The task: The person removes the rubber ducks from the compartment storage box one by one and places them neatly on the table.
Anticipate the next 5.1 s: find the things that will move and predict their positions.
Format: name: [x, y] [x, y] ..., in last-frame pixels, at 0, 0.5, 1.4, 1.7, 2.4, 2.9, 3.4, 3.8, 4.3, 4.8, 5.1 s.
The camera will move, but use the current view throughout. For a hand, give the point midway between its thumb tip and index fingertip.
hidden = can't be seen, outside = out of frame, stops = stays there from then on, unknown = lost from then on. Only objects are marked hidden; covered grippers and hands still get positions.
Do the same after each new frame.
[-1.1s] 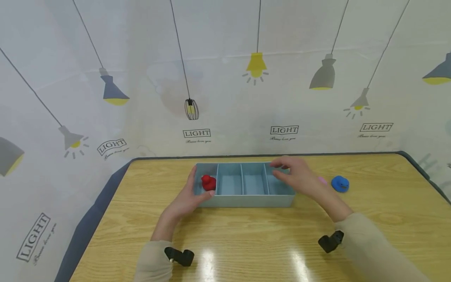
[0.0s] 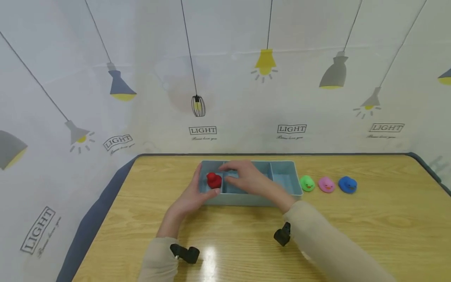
red rubber duck: [214, 181] [214, 181] [212, 180] [212, 182] [212, 170] [244, 153] [271, 154] [298, 155] [317, 160] [331, 160] [337, 162]
right hand: [222, 173] [211, 172] [209, 176] [209, 177] [212, 165] [245, 148] [271, 150] [296, 153] [315, 159] [327, 159] [334, 160]

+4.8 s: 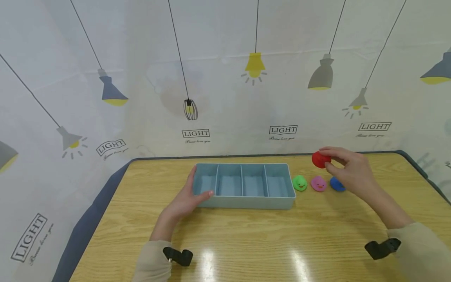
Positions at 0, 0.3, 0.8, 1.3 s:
red rubber duck: [321, 160] [326, 161] [338, 162] [349, 166]
right hand: [317, 159] [323, 160] [335, 159] [346, 164]

